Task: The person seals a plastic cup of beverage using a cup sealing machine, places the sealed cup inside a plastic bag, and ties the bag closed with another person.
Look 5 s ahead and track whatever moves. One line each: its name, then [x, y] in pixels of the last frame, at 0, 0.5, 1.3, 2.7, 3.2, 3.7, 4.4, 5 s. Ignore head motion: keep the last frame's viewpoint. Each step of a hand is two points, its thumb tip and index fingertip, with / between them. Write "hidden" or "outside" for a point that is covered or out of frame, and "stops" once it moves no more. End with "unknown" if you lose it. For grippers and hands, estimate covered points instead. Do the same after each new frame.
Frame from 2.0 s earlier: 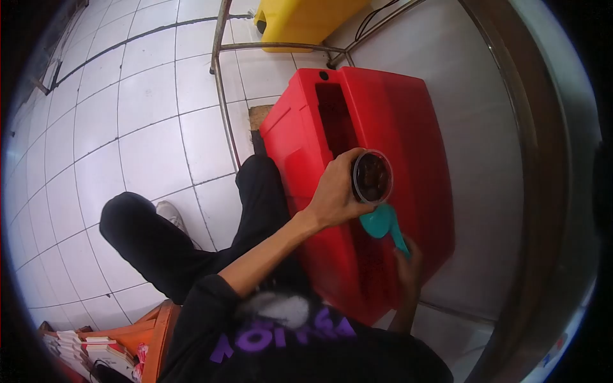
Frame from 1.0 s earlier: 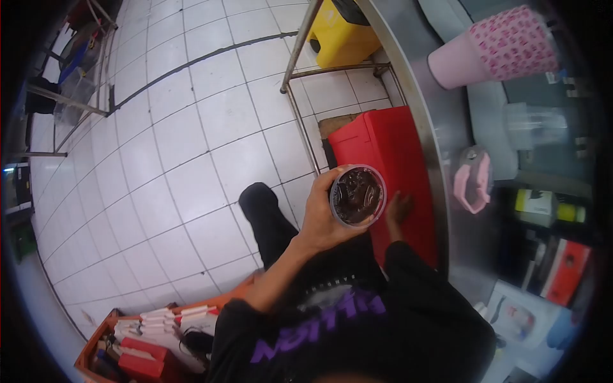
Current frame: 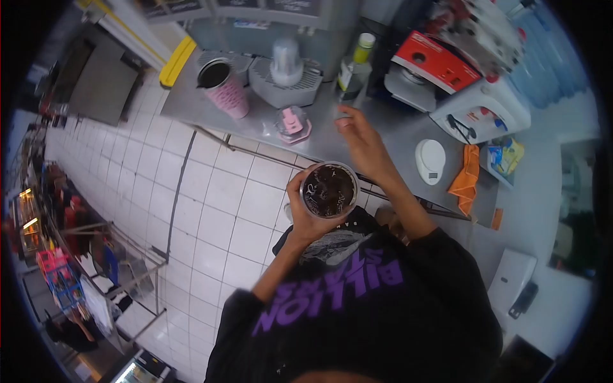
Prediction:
clear plastic cup of dark drink: [329, 191] [373, 128] [419, 91] stops
metal cup sealer tray: [412, 90] [410, 93] [416, 118] [395, 106] [394, 118] [396, 115] [388, 112] [393, 108]
roll of sealing film: [484, 34] [484, 34] [484, 34] [484, 34] [509, 14] [504, 20] [494, 25] [496, 26]
left hand: [352, 210]/[308, 171] [405, 145]/[371, 107] [441, 106]/[421, 72] [410, 119]/[391, 103] [403, 150]/[390, 141] [403, 147]/[394, 138] [400, 146]/[392, 137] [403, 137]/[393, 129]
right hand: [341, 122]/[342, 107] [419, 108]/[411, 108] [459, 124]/[453, 119] [455, 115]/[452, 101] unknown

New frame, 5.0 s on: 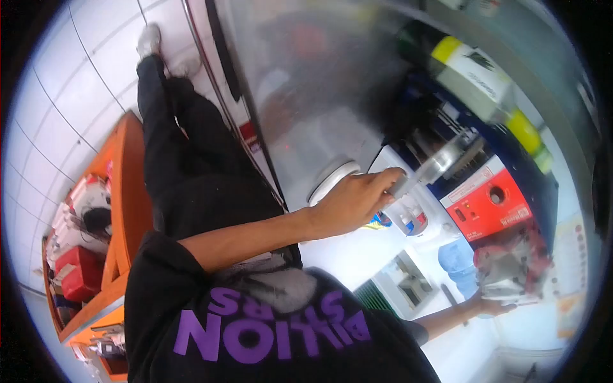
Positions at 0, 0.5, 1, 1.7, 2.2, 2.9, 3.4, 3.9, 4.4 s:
metal cup sealer tray: [431, 168] [451, 154] stops
cup sealer lever with black grip: hidden [520, 264] [512, 269] [491, 311] [452, 313] [452, 312] [453, 311] [459, 323] [503, 304]
left hand: [390, 201]/[395, 177] [437, 161]/[438, 142] [472, 307]/[493, 305] [502, 281]/[509, 293] [512, 277]/[516, 288] [514, 279]/[515, 286] [515, 288]/[513, 295] [504, 279]/[510, 291] [504, 283]/[510, 295]
right hand: [515, 306]/[517, 290] [528, 255]/[530, 267] [522, 265]/[521, 263] [497, 314]/[503, 301] [433, 304]/[440, 303] [430, 304]/[438, 304] [430, 304]/[438, 303] [445, 313]/[451, 312] [502, 293]/[509, 302]

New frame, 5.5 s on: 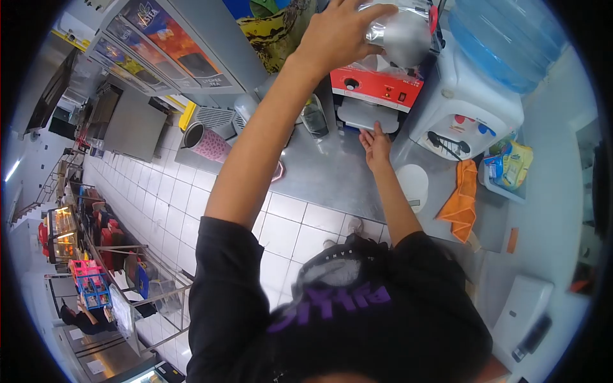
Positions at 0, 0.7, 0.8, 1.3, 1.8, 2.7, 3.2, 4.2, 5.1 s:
clear plastic cup of dark drink: hidden [369, 124] [369, 124] [369, 124] [367, 122] [371, 122] [369, 119] [139, 309] [107, 315]
metal cup sealer tray: [368, 116] [361, 146] [361, 146] [367, 144] [367, 144] [367, 144] [367, 144] hidden hidden
left hand: [379, 43]/[392, 5] [384, 41]/outside [386, 41]/outside [373, 83]/[367, 49] [426, 43]/[423, 2] [364, 131]/[364, 100] [368, 137]/[367, 100] [158, 295]/[162, 276] [118, 305]/[120, 316]
right hand: [377, 122]/[374, 125] [366, 171]/[365, 171] [374, 170]/[366, 170] [385, 137]/[371, 130] [383, 130]/[370, 124] [381, 131]/[370, 124] [383, 128]/[371, 122] [156, 282]/[155, 271] [122, 307]/[124, 308]

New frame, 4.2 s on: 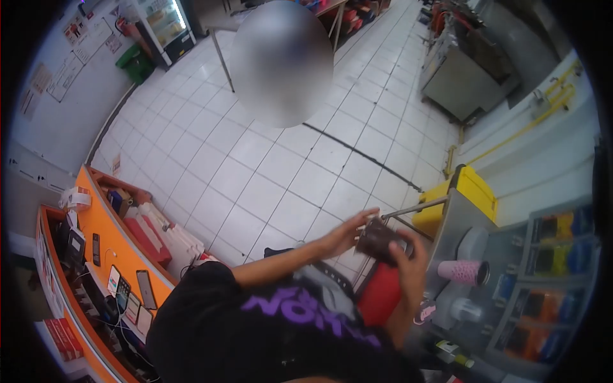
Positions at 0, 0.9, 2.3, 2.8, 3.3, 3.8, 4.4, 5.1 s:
clear plastic cup of dark drink: [382, 242] [291, 27] outside outside outside outside stops
left hand: [362, 214]/[379, 213] [304, 44]/[282, 37] outside outside outside [256, 2]/[257, 4] [262, 3]/[263, 5] outside/[263, 1]
right hand: [393, 244]/[401, 230] [299, 50]/[291, 46] [273, 0]/outside [272, 1]/[268, 2] [271, 1]/[267, 2] outside/[269, 3] [278, 1]/[272, 4] [281, 0]/[274, 4]

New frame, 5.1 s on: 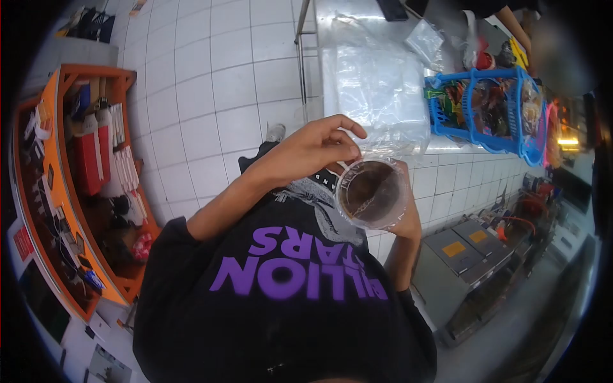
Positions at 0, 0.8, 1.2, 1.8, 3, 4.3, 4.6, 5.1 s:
clear plastic cup of dark drink: [372, 193] [380, 25] outside stops
stack of small clear plastic bags: [426, 41] [426, 41] [426, 41] [437, 46] [413, 20] [399, 37] [402, 51] [399, 72]
single clear plastic bag: hidden hidden hidden hidden hidden hidden [431, 54] [485, 90]
left hand: [357, 153]/[364, 141] [360, 45]/[399, 13] [355, 1]/outside outside [416, 3]/[420, 23] [402, 35]/[403, 38] [395, 48]/[419, 34] [389, 68]/[403, 54]
right hand: [361, 227]/[379, 160] [392, 87]/[417, 82] [390, 84]/[403, 82] [436, 54]/[440, 57] [397, 27]/[411, 19] [410, 39]/[417, 39] [442, 62]/[447, 61] [508, 116]/[504, 117]

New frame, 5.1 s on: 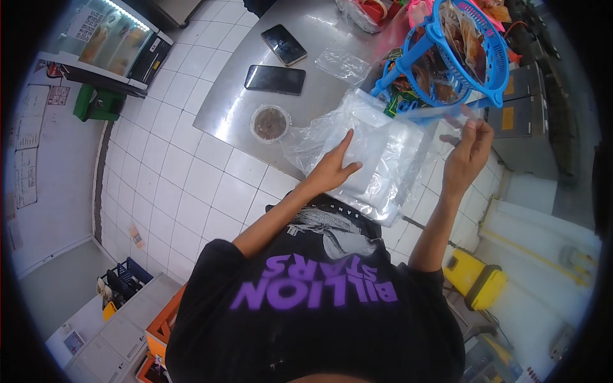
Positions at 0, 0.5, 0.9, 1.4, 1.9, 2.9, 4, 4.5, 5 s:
single clear plastic bag: [436, 117] [394, 128] [342, 167] [336, 187] [343, 188] [324, 207] [306, 183] [311, 161] [308, 167]
left hand: [359, 165]/[350, 132] [341, 132]/[342, 125] [329, 174]/[339, 159] [333, 194]/[326, 152] [330, 187]/[333, 161] [310, 195]/[312, 194] [303, 187]/[292, 188] [299, 179]/[291, 179] [288, 178]/[282, 173]
right hand: [471, 121]/[468, 120] [436, 108]/[442, 109] [334, 172]/[343, 152] [341, 185]/[344, 181] [352, 186]/[358, 190] [311, 196]/[319, 196] [316, 184]/[320, 178] [326, 162]/[331, 143] [337, 157]/[346, 135]

